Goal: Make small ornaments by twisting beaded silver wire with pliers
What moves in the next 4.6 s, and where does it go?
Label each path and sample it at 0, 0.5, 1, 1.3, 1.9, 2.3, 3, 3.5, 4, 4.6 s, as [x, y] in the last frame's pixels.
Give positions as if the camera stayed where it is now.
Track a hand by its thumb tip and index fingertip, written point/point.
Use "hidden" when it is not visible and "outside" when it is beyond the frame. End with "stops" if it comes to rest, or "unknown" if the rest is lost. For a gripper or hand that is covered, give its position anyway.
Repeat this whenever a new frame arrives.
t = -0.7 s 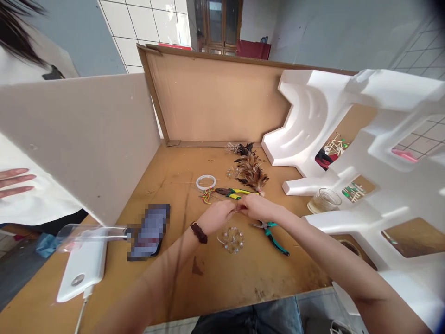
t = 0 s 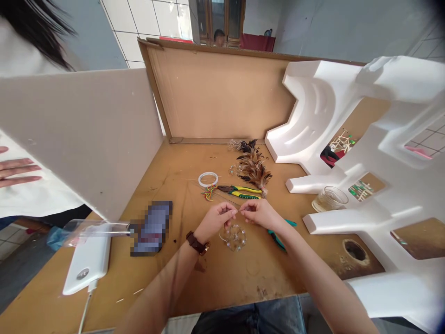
teal-handled needle-nose pliers: [277, 235] [277, 235] [277, 235] [277, 235] [274, 230] [274, 222] [264, 219] [267, 223] [274, 214] [263, 220]
left hand: [238, 211]/[235, 214] [234, 212]/[232, 215] [239, 215]/[237, 218] [238, 216]/[235, 220] [236, 216]/[233, 220] [235, 219]/[232, 222] [235, 221]/[233, 224] [241, 224]/[237, 227] [237, 221]/[232, 224] [234, 218]/[231, 225]
right hand: [241, 213]/[240, 214] [238, 215]/[238, 217] [239, 219]/[240, 221] [244, 217]/[244, 221] [283, 239]/[278, 229] [281, 225]/[274, 214] [274, 213]/[265, 209] [278, 223]/[270, 220] [285, 217]/[276, 208] [275, 215]/[262, 210]

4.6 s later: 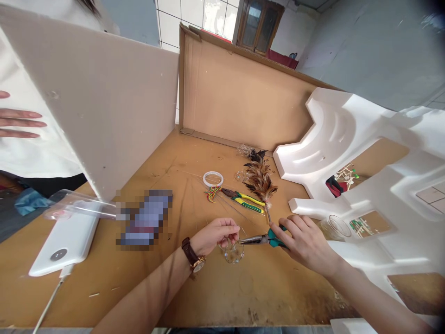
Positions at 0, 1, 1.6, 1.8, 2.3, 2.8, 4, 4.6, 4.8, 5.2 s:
beaded silver wire ornament: [232, 249] [234, 251] [235, 248] [235, 250] [235, 247] [237, 245] [235, 230] [236, 233] [237, 233] [235, 237]
teal-handled needle-nose pliers: [273, 238] [270, 243] [275, 240] [283, 237] stops
left hand: [242, 228]/[236, 235] [243, 231]/[239, 236] [246, 230]/[242, 235] [245, 234]/[242, 239] [236, 221]/[236, 224] [241, 227]/[238, 234] [234, 214]/[235, 219] [233, 213]/[234, 221] [234, 215]/[237, 222] [235, 216]/[235, 224]
right hand: [284, 235]/[271, 227] [280, 249]/[272, 242] [275, 244]/[278, 237] [268, 231]/[265, 228] [251, 223]/[248, 225] [255, 224]/[254, 228] [255, 223]/[253, 228] [253, 229]/[249, 233] stops

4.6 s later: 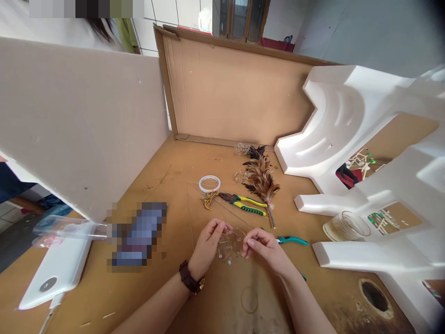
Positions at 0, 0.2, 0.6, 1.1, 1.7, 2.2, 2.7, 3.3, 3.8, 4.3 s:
beaded silver wire ornament: [231, 245] [231, 245] [230, 250] [229, 251] [227, 256] [229, 257] [231, 263] [233, 260] [237, 255] [238, 258]
left hand: [226, 222]/[229, 231] [228, 224]/[232, 232] [229, 225]/[231, 234] [230, 226]/[231, 235] [232, 229]/[230, 238] [233, 230]/[232, 239] [234, 232]/[233, 243] [241, 243]/[239, 246] [238, 246]/[236, 235] [239, 247]/[243, 235]
right hand: [249, 240]/[246, 244] [247, 241]/[245, 244] [248, 240]/[245, 244] [241, 250]/[237, 252] [239, 262]/[239, 269] [241, 251]/[238, 254] [244, 254]/[245, 263] [249, 244]/[249, 255] [249, 234]/[250, 244] [250, 235]/[250, 244]

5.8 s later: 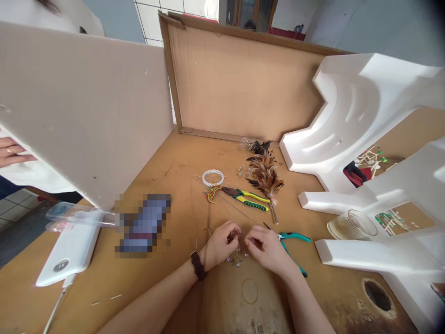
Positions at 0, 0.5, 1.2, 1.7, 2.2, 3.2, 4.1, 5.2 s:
beaded silver wire ornament: [238, 250] [237, 254] [227, 248] [233, 243] [238, 243] [243, 233] [246, 232] [237, 234]
left hand: [237, 237]/[242, 237] [237, 234]/[241, 223] [231, 225]/[237, 227] [231, 224]/[237, 223] [235, 228]/[237, 231] [234, 233]/[237, 235] [234, 237]/[239, 237] [232, 225]/[231, 224]
right hand: [248, 240]/[248, 248] [245, 233]/[244, 235] [242, 236]/[245, 240] [249, 241]/[242, 234] [251, 240]/[245, 236] [253, 238]/[251, 234] [258, 233]/[256, 226] [239, 249]/[244, 235]

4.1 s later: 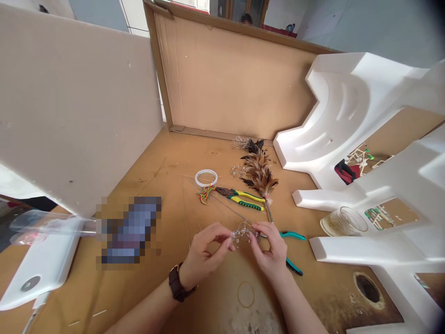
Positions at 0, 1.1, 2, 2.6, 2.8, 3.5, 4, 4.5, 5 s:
beaded silver wire ornament: [242, 235] [232, 237] [240, 239] [240, 236] [238, 238] stops
left hand: [229, 241]/[234, 241] [227, 228]/[226, 227] [232, 237]/[237, 238] [232, 236]/[237, 239] [234, 236]/[235, 240] [230, 239]/[234, 239] stops
right hand: [254, 235]/[252, 228] [234, 253]/[239, 237] [244, 238]/[245, 233] [243, 238]/[244, 234] [242, 237]/[242, 233] [242, 236]/[242, 229] [242, 239]/[236, 231] stops

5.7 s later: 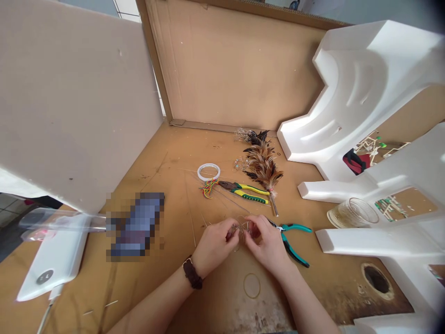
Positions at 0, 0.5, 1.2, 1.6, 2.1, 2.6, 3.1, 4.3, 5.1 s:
beaded silver wire ornament: [243, 229] [240, 228] [245, 227] [245, 228] [243, 230] [241, 240] [238, 240] [241, 238] [240, 234]

